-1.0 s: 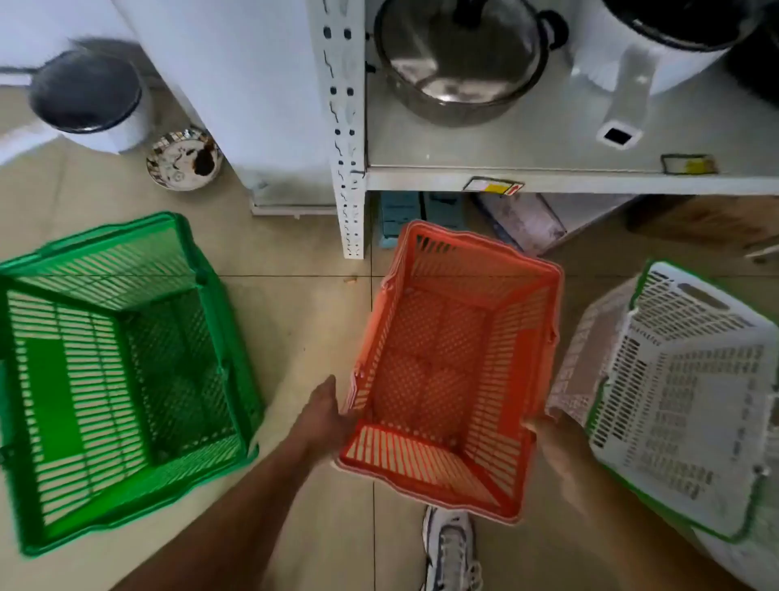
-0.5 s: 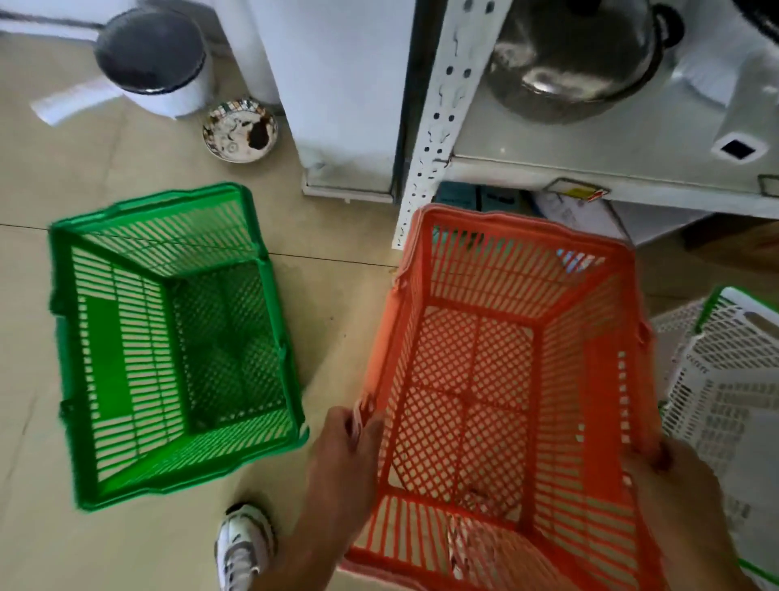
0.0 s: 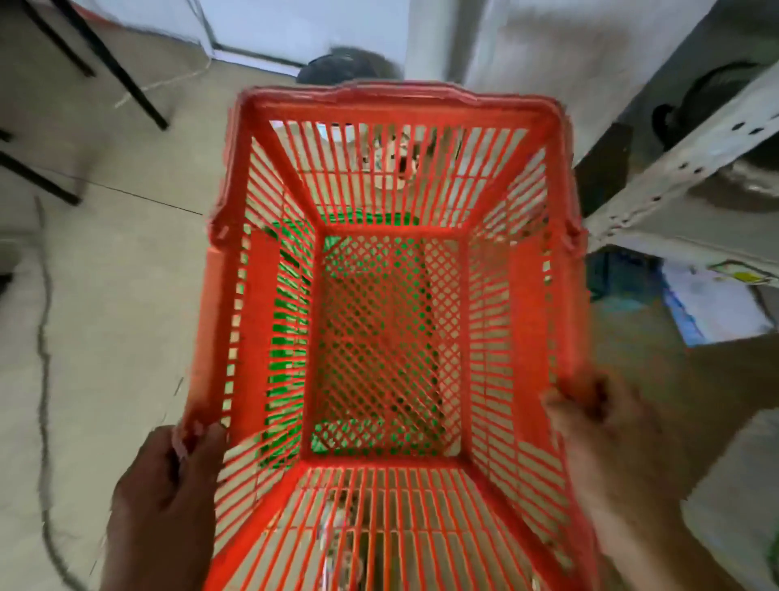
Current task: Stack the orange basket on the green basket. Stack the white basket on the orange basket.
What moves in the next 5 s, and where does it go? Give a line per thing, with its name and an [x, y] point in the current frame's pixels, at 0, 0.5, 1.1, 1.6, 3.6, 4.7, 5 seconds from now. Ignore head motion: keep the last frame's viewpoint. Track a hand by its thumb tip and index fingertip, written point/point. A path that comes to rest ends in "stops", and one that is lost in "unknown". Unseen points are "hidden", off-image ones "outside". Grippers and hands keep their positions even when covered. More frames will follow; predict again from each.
orange plastic basket: [389, 347] [357, 340] [403, 368] [501, 407] [490, 413] [490, 413] hidden
green plastic basket: [347, 341] [347, 341] [391, 366] [529, 417] hidden outside hidden
white basket with green handles: [742, 500] [742, 500] [742, 500] [742, 500] [690, 468] outside hidden
left hand: [222, 427]/[217, 438] [234, 386]/[228, 402] [308, 407]/[317, 396] [458, 442]/[461, 437] [510, 491]/[510, 485] outside outside
right hand: [536, 397]/[552, 396] [424, 351]/[435, 346] [475, 415]/[468, 404] [609, 490]/[605, 477] [774, 530]/outside outside outside

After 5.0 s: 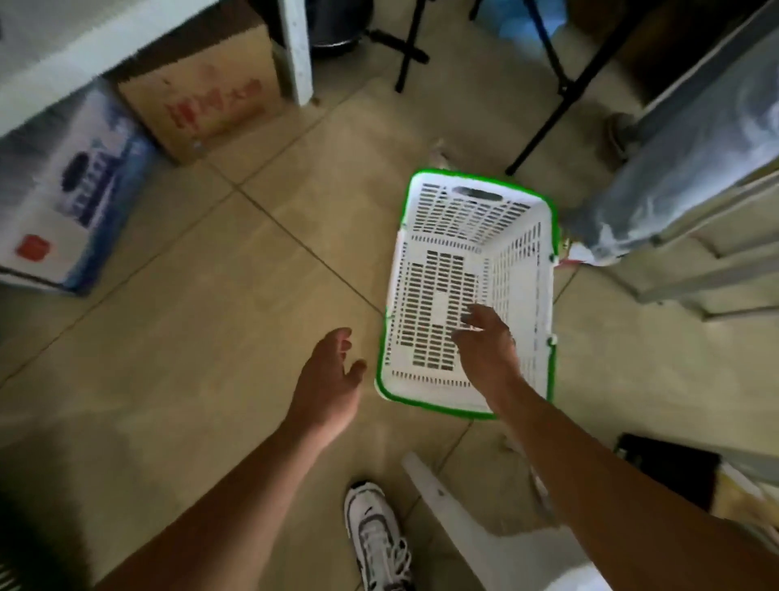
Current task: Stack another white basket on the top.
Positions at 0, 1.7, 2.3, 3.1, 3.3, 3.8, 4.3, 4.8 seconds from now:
white basket with green handles: [469, 295] outside outside outside outside outside outside outside
left hand: [361, 359]/[348, 328] outside outside unknown
right hand: [458, 333]/[462, 307] outside outside outside outside outside outside outside

